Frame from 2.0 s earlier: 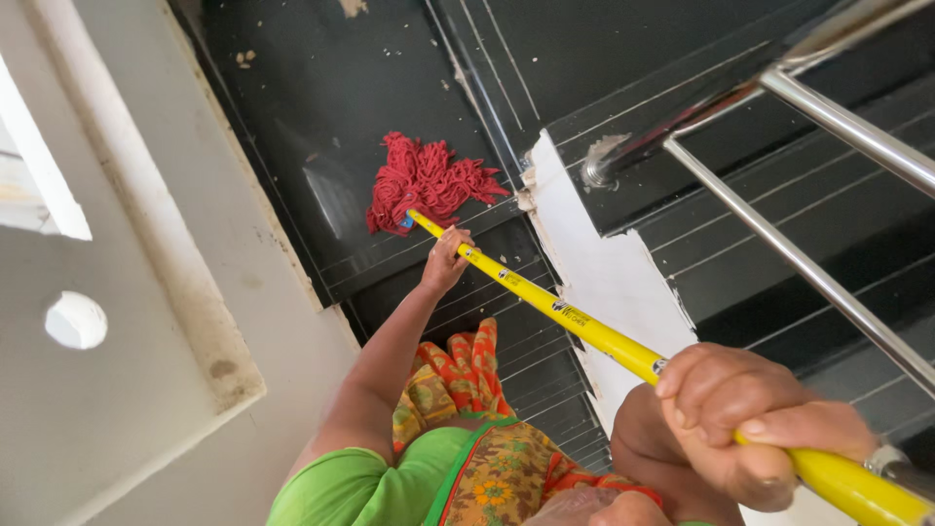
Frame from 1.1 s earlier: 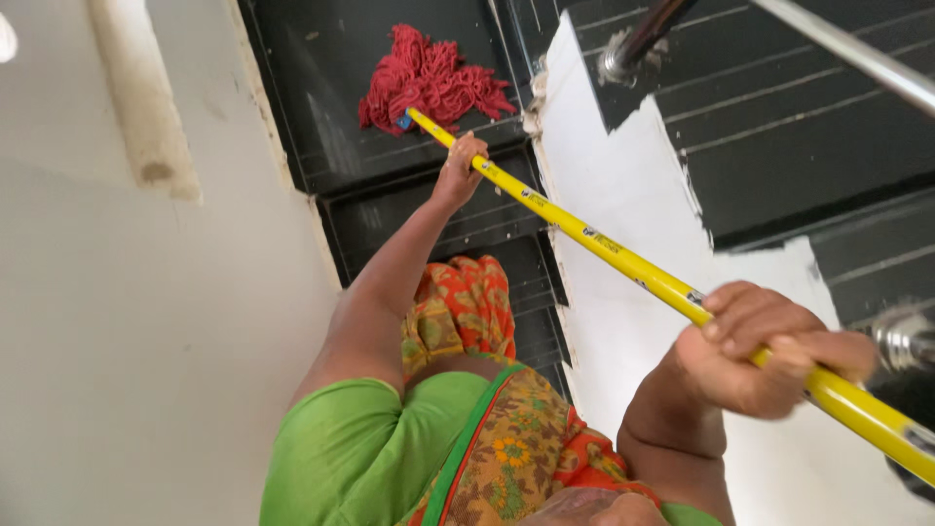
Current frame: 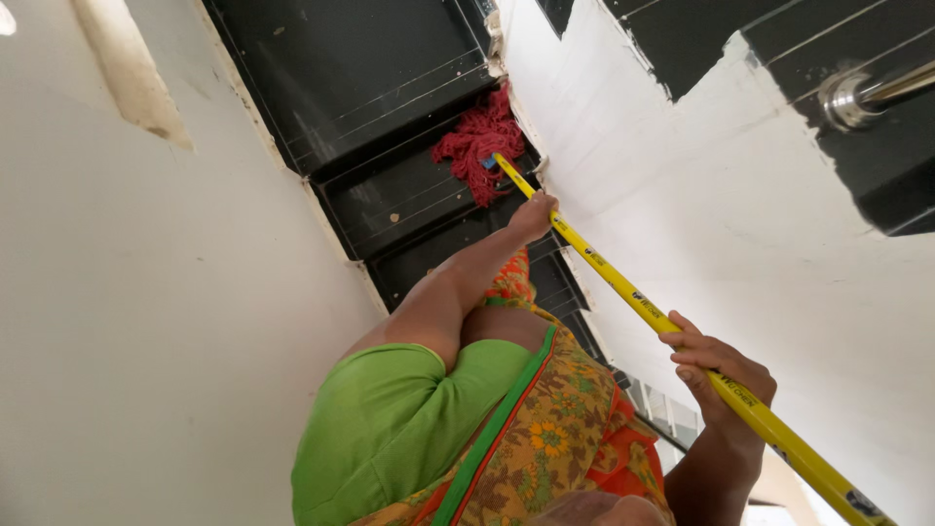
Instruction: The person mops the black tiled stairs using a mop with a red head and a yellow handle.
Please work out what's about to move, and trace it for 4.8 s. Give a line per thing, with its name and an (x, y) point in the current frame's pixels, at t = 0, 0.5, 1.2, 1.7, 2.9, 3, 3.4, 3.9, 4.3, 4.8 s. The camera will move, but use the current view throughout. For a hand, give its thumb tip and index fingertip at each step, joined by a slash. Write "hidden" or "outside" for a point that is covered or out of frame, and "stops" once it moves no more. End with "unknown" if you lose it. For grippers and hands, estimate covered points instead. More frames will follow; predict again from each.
red mop with yellow handle: (590, 254) (503, 246) (433, 272) (550, 255) (459, 225) (471, 226) (569, 213) (589, 193) (458, 203) (560, 203)
left hand: (553, 217)/(556, 210) (473, 207)/(472, 201) (410, 239)/(399, 238) (504, 221)/(508, 218) (426, 218)/(424, 218) (434, 218)/(433, 217) (520, 185)/(524, 184) (537, 167)/(542, 163) (414, 191)/(416, 188) (508, 184)/(511, 180)
right hand: (679, 359)/(677, 353) (573, 361)/(573, 354) (514, 363)/(506, 356) (649, 348)/(647, 342) (531, 258)/(524, 247) (558, 264)/(551, 250) (689, 285)/(692, 273) (717, 276)/(718, 269) (559, 252)/(557, 242) (695, 270)/(696, 261)

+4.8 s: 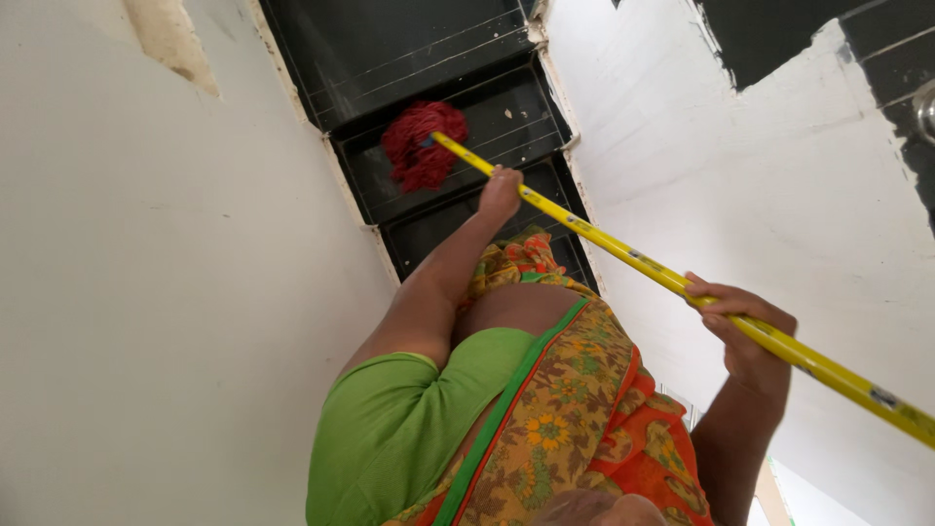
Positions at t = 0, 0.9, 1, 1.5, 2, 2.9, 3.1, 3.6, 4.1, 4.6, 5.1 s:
red mop with yellow handle: (570, 221) (557, 246) (531, 243) (484, 243) (602, 246) (471, 218) (474, 221) (586, 241) (591, 208) (439, 66) (288, 143)
left hand: (515, 188)/(519, 184) (510, 218)/(507, 213) (490, 221)/(484, 214) (448, 234)/(439, 235) (555, 214)/(552, 209) (434, 203)/(431, 197) (435, 204)/(432, 198) (549, 192)/(553, 188) (576, 196)/(576, 175) (415, 116)/(395, 37) (305, 92)/(317, 107)
right hand: (706, 316)/(709, 309) (682, 347)/(681, 340) (651, 336)/(649, 328) (603, 293)/(603, 288) (736, 351)/(743, 340) (608, 280)/(611, 275) (612, 287)/(614, 282) (691, 392)/(695, 389) (688, 308)/(688, 316) (394, 72)/(403, 68) (349, 108)/(356, 104)

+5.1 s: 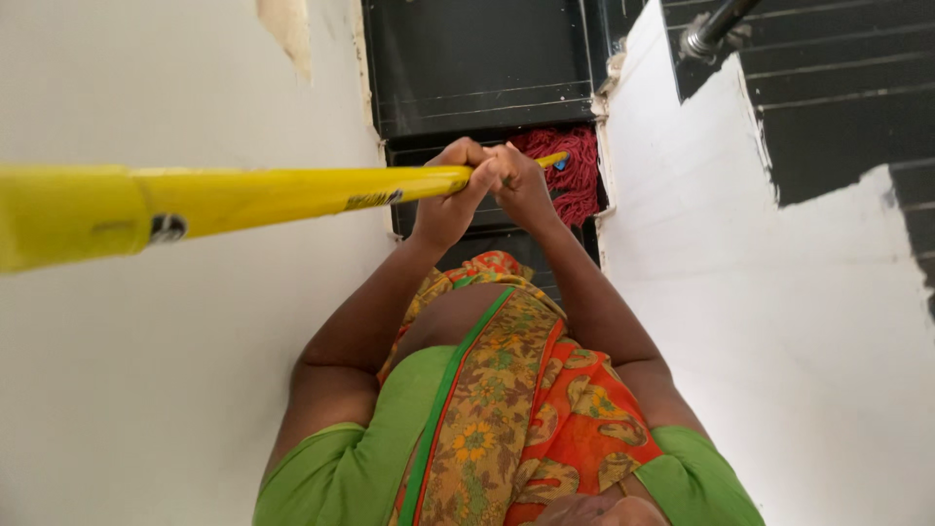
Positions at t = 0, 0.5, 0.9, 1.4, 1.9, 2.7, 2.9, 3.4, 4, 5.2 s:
red mop with yellow handle: (431, 181) (533, 163) (564, 174) (537, 182) (468, 215) (421, 218) (466, 206) (493, 211) (427, 222) (460, 235)
left hand: (489, 165)/(487, 177) (526, 159)/(517, 183) (577, 190)/(556, 209) (536, 198)/(524, 210) (439, 267)/(424, 268) (413, 260)/(401, 264) (442, 250)/(433, 253) (477, 256)/(466, 265) (460, 267)/(437, 255) (419, 282)/(419, 294)
right hand: (486, 169)/(492, 168) (534, 169)/(534, 156) (562, 168)/(559, 160) (536, 180)/(537, 175) (482, 206)/(483, 203) (438, 210)/(432, 209) (483, 202)/(482, 197) (508, 207)/(507, 201) (427, 214)/(424, 207) (487, 217)/(486, 215)

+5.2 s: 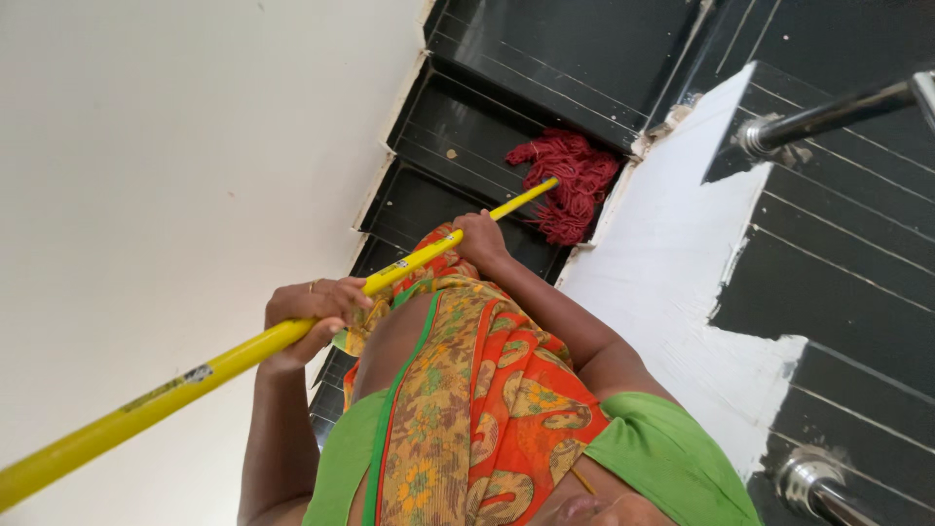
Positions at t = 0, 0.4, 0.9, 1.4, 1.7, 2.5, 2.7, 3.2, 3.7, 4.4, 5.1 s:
red mop with yellow handle: (418, 259) (340, 238) (344, 259) (417, 278) (370, 289) (329, 274) (369, 263) (425, 248) (338, 241) (334, 249) (379, 259)
left hand: (344, 317)/(341, 327) (300, 325)/(292, 319) (246, 326)/(250, 334) (336, 348)/(332, 352) (284, 377)/(278, 381) (252, 384)/(247, 368) (296, 348)/(293, 342) (371, 283)/(372, 286) (279, 301)/(282, 310) (264, 295)/(269, 306) (316, 305)/(319, 311)
right hand: (457, 238)/(457, 236) (375, 202)/(372, 197) (392, 229)/(391, 230) (461, 253)/(460, 251) (406, 268)/(409, 258) (379, 239)/(372, 235) (415, 236)/(415, 233) (456, 231)/(459, 230) (377, 219)/(373, 211) (382, 229)/(380, 226) (418, 239)/(420, 238)

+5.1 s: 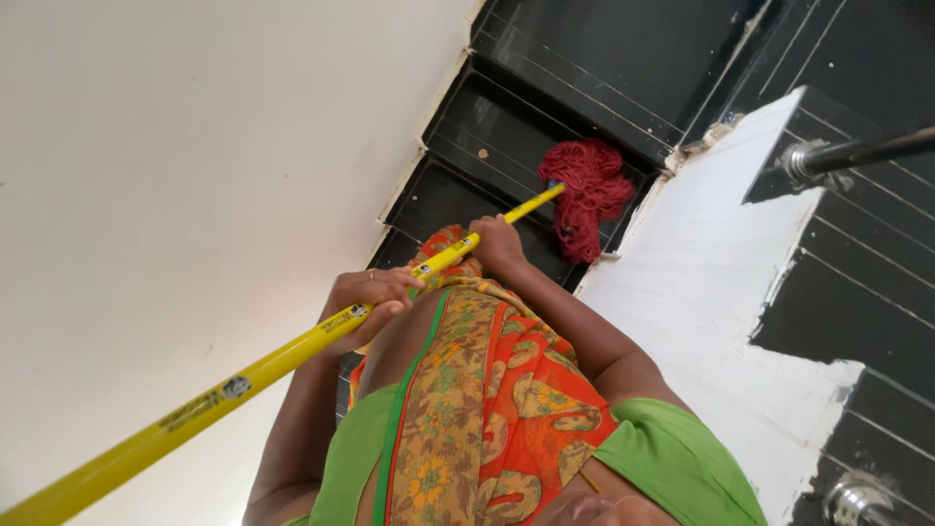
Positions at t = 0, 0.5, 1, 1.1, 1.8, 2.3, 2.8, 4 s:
red mop with yellow handle: (446, 257) (386, 230) (421, 247) (439, 250) (430, 258) (377, 237) (449, 247) (408, 218)
left hand: (402, 302)/(402, 308) (373, 299)/(364, 297) (381, 298)/(383, 301) (393, 295)/(397, 301) (393, 316)/(390, 322) (360, 301)/(349, 307) (400, 278)/(406, 285) (375, 279)/(372, 278)
right hand: (473, 238)/(475, 237) (406, 202)/(403, 199) (459, 226)/(454, 223) (464, 236)/(471, 229) (458, 236)/(459, 234) (406, 205)/(402, 205) (490, 231)/(486, 230) (438, 191)/(438, 188)

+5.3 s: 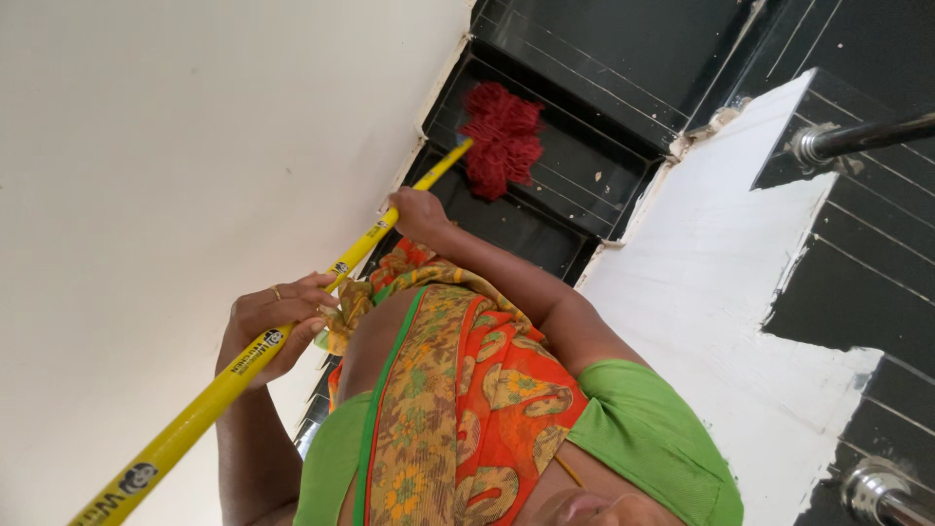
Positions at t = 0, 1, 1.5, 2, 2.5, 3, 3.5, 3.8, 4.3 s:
red mop with yellow handle: (364, 245) (471, 254) (475, 238) (413, 220) (347, 213) (366, 225) (455, 238) (444, 233) (362, 202)
left hand: (323, 316)/(321, 314) (429, 299)/(428, 298) (434, 279)/(433, 280) (357, 274)/(356, 272) (320, 281)/(317, 277) (314, 282)/(311, 279) (406, 279)/(401, 284) (393, 278)/(394, 276) (330, 265)/(322, 255)
right hand: (396, 215)/(393, 210) (505, 244)/(505, 238) (506, 218)/(510, 220) (450, 197)/(452, 196) (373, 178)/(376, 176) (410, 202)/(405, 198) (500, 222)/(495, 220) (483, 215)/(482, 215) (390, 175)/(393, 174)

